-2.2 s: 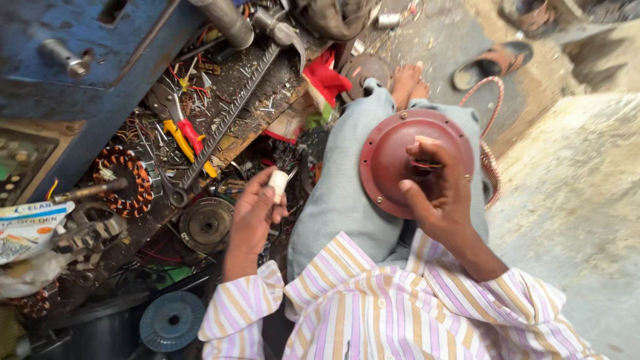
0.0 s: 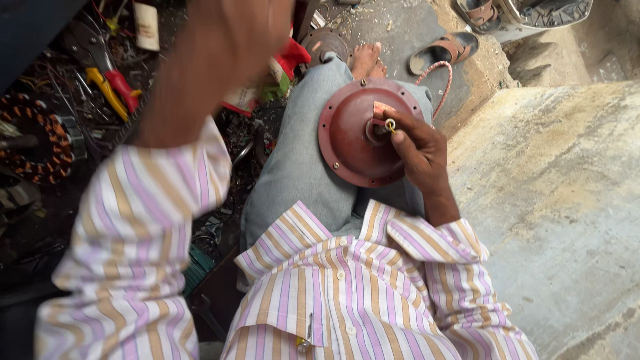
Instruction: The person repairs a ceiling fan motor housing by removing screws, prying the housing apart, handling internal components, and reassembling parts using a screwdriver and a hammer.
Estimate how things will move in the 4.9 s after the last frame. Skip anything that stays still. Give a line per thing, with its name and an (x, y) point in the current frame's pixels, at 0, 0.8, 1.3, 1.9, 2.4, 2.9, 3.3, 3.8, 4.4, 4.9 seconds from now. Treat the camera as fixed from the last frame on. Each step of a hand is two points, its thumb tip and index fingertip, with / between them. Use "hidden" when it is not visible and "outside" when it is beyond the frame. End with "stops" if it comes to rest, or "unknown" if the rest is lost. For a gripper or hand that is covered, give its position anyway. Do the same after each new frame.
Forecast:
blue-handled screwdriver: hidden (329, 168) (335, 171) (341, 151) (330, 168) (339, 168) (321, 151) (369, 75) (356, 122) (344, 167)
left hand: (301, 42)/(302, 28) (332, 172)/(330, 163) (339, 173)/(337, 164) (336, 160)/(338, 151) (326, 178)/(324, 167) (338, 172)/(327, 174) (331, 163)/(323, 151) (372, 83)/(365, 71) (340, 114)/(345, 95) (343, 177)/(345, 156)
right hand: (396, 134)/(390, 113) (393, 133)/(388, 120) (388, 134)/(391, 122) (389, 131)/(391, 120) (392, 132)/(394, 117) (422, 147)/(424, 140) (423, 151)/(427, 150) (419, 152)/(423, 145) (415, 145)/(419, 125) (394, 129)/(389, 114)

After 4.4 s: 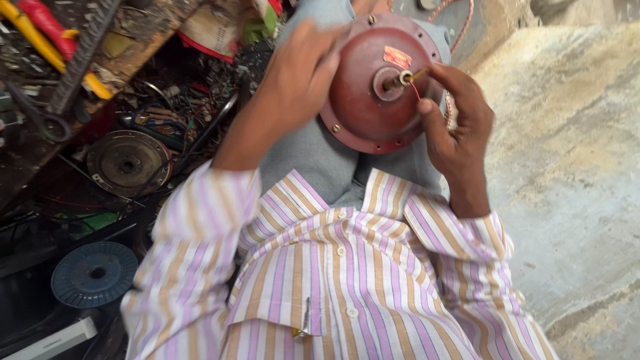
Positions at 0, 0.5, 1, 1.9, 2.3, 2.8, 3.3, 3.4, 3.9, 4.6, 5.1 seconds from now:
maroon fan motor housing: (380, 83) (371, 87) (375, 86) (374, 84) (373, 69) stops
blue-handled screwdriver: (359, 70) (344, 124) (351, 112) hidden hidden outside stops
yellow tester screwdriver: (302, 326) (302, 326) (302, 326) (302, 326) (302, 326) hidden hidden hidden hidden hidden (302, 125)
left hand: (337, 60)/(343, 34) (340, 138)/(343, 114) (335, 132)/(339, 105) (323, 81)/(329, 76) (122, 87)/(109, 52) (52, 17)/outside (387, 220)/(399, 203) (386, 219)/(398, 204) (388, 222)/(398, 209) (387, 213)/(395, 203) (309, 126)/(337, 102)
right hand: (427, 99)/(434, 73) (404, 80)/(398, 60) (404, 82)/(396, 65) (393, 82)/(391, 67) (360, 224)/(368, 195) (310, 356)/(305, 337) (333, 317)/(335, 301) (342, 299)/(344, 284) (339, 263)/(342, 254) (325, 286)/(330, 279) (365, 146)/(369, 119)

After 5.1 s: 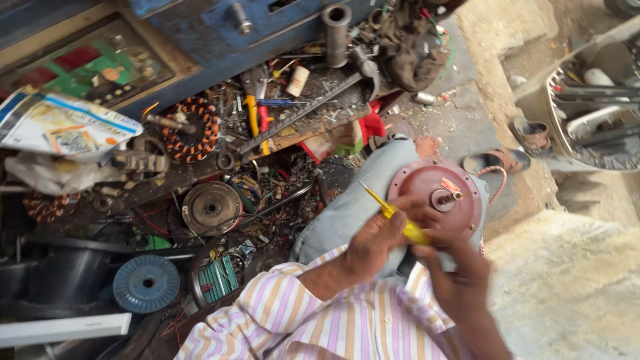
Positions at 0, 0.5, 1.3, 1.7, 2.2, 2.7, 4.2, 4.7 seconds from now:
yellow tester screwdriver: (398, 220) (367, 184) (396, 199) (397, 199) (394, 198) (330, 133) (265, 157) (400, 214)
dirty brown rag: (412, 55) (412, 55) (384, 62) (382, 59) (388, 33) (388, 29) (384, 44) hidden
left hand: (404, 222)/(422, 215) (383, 194)/(379, 203) (406, 209)/(398, 205) (407, 210)/(399, 205) (403, 206)/(398, 203) (349, 141)/(351, 137) (281, 158)/(276, 148) (387, 227)/(393, 207)
right hand: (425, 251)/(434, 234) (455, 179)/(463, 174) (363, 18)/(363, 24) (370, 23)/(361, 24) (388, 23)/(382, 11) (388, 53)/(382, 37) (367, 106)/(357, 76) (463, 217)/(470, 199)

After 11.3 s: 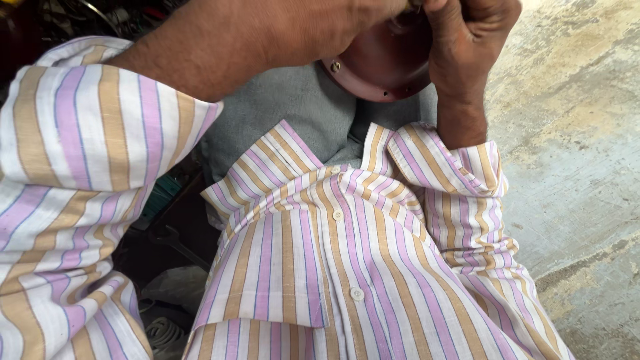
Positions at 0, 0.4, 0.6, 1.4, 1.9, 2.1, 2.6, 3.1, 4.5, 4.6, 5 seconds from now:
maroon fan motor housing: (382, 50) (383, 51) (390, 64) (395, 23) (403, 11) (406, 13) (408, 18) (386, 18) (375, 17) stops
yellow tester screwdriver: hidden (373, 22) (404, 14) (401, 26) outside outside outside (376, 38) (384, 24) (385, 23) (393, 18)
left hand: (365, 42)/(377, 5) (373, 40)/(371, 21) (377, 40)/(367, 31) (365, 47)/(372, 28) (439, 6)/outside outside outside (372, 57)/(374, 21) (368, 44)/(375, 16) (369, 43)/(377, 17) (376, 34)/(382, 4)
right hand: (435, 2)/(425, 7) (419, 0)/outside (418, 2)/outside (419, 16)/(423, 6) (425, 20)/(438, 12) (425, 25)/(435, 16) (418, 51)/(426, 42) outside stops

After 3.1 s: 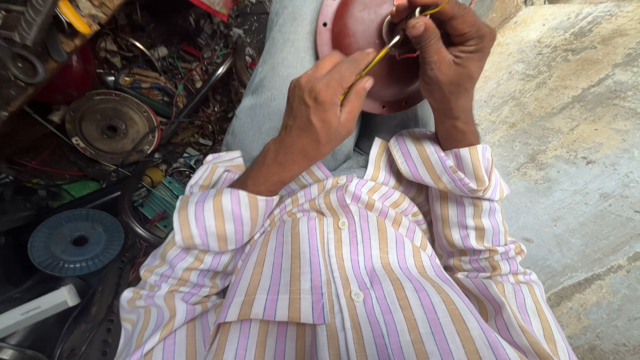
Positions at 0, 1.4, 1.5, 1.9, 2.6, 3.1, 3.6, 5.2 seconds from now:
maroon fan motor housing: (380, 48) (370, 47) (368, 48) (369, 49) (377, 62) (369, 51) (380, 67) (375, 68)
yellow tester screwdriver: (371, 65) (378, 53) (380, 52) (386, 48) (381, 35) (383, 55) (391, 33) hidden
left hand: (368, 81)/(369, 51) (365, 70)/(370, 47) (365, 70)/(372, 48) (372, 62)/(377, 37) (360, 56)/(376, 37) (380, 74)/(383, 44) (372, 50)/(381, 31) unknown
right hand: (413, 20)/(411, 3) (409, 16)/(411, 6) (409, 16)/(411, 4) (411, 17)/(410, 5) (412, 21)/(407, 13) (417, 17)/(414, 20) (422, 28)/(416, 17) (418, 27)/(418, 26)

